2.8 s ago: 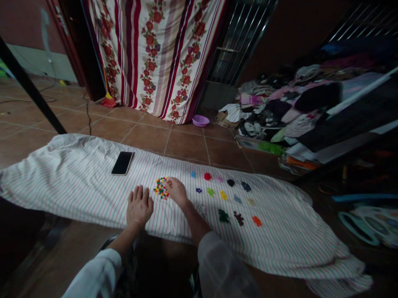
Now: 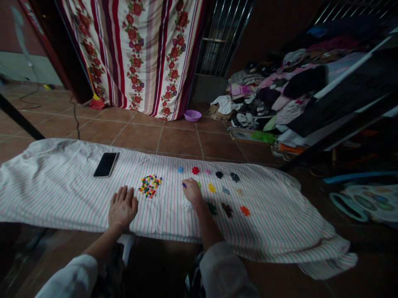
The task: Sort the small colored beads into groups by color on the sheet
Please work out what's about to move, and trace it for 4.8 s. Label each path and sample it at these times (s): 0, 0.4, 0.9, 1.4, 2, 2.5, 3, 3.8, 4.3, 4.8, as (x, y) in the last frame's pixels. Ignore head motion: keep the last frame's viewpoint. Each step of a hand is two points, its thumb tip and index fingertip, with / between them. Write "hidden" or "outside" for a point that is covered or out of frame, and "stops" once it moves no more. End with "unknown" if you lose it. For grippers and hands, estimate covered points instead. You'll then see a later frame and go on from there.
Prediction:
dark blue bead: hidden hidden hidden hidden (161, 178) (171, 175) (182, 180) (182, 181) hidden hidden
right hand: (186, 187)/(181, 184) (183, 187)/(178, 185) (187, 190)/(181, 183) (176, 183)/(173, 180) (163, 180)/(159, 176) (173, 177)/(168, 175) (185, 182)/(179, 181) (186, 182)/(179, 181) (168, 176)/(163, 175) (159, 176)/(155, 176)

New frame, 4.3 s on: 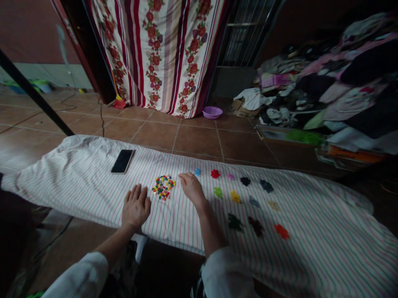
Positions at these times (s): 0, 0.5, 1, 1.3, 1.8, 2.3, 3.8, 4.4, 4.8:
dark blue bead: hidden (171, 177) (176, 175) (191, 174) (198, 183) (198, 184) hidden hidden hidden
right hand: (183, 178)/(178, 177) (173, 177)/(170, 177) (178, 177)/(174, 175) (194, 176)/(189, 174) (202, 184)/(195, 183) (204, 186)/(195, 182) (169, 180)/(166, 179) (169, 178)/(166, 179) (172, 175)/(167, 174)

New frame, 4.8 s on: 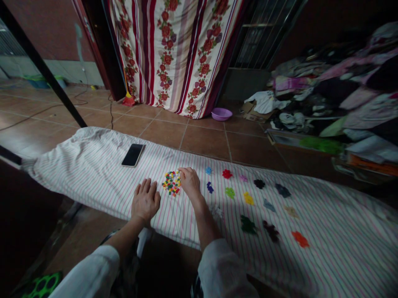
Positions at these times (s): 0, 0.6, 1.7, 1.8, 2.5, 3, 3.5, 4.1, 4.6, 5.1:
dark green bead: (179, 171) (194, 172) (247, 214) (245, 216) hidden hidden hidden hidden hidden hidden
right hand: (182, 172)/(177, 171) (197, 174)/(192, 172) (253, 216)/(245, 216) (251, 219)/(243, 217) (247, 212)/(239, 211) (238, 202)/(233, 206) (198, 187)/(194, 191) (179, 184)/(174, 183) (178, 184)/(175, 183) (185, 185)/(180, 183)

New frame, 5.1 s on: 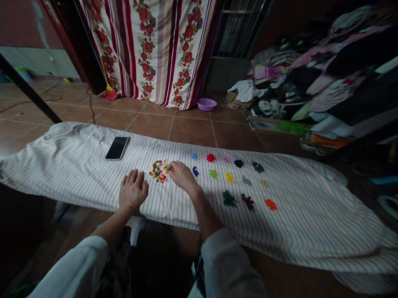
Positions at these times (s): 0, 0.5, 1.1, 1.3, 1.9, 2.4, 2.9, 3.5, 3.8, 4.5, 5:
dark green bead: (169, 169) (209, 170) (223, 189) (223, 190) hidden hidden hidden hidden hidden hidden hidden
right hand: (172, 171)/(167, 170) (214, 174)/(207, 172) (231, 193)/(222, 191) (230, 193)/(222, 191) (229, 191)/(221, 191) (231, 191)/(222, 192) (219, 180)/(211, 182) (174, 172)/(169, 173) (172, 170)/(167, 170) stops

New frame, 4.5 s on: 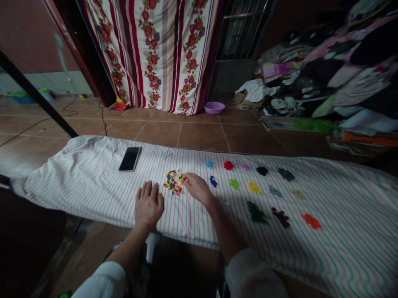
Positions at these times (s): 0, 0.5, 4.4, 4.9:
dark gray bead: hidden (183, 178) (294, 180) (294, 180)
right hand: (188, 182)/(182, 181) (188, 182)/(182, 180) (297, 184)/(290, 178) (301, 186)/(292, 180)

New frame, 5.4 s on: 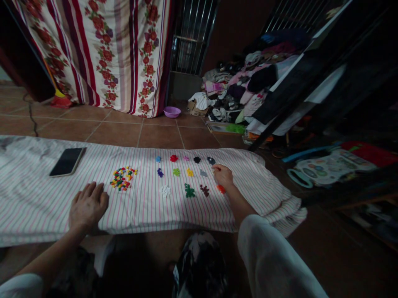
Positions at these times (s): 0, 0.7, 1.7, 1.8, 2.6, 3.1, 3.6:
right hand: (216, 170)/(211, 168) (197, 171)/(193, 170) (131, 178)/(125, 178) (127, 176)/(122, 176) (125, 170)/(122, 171) (124, 171)/(121, 172) (131, 174)/(128, 173)

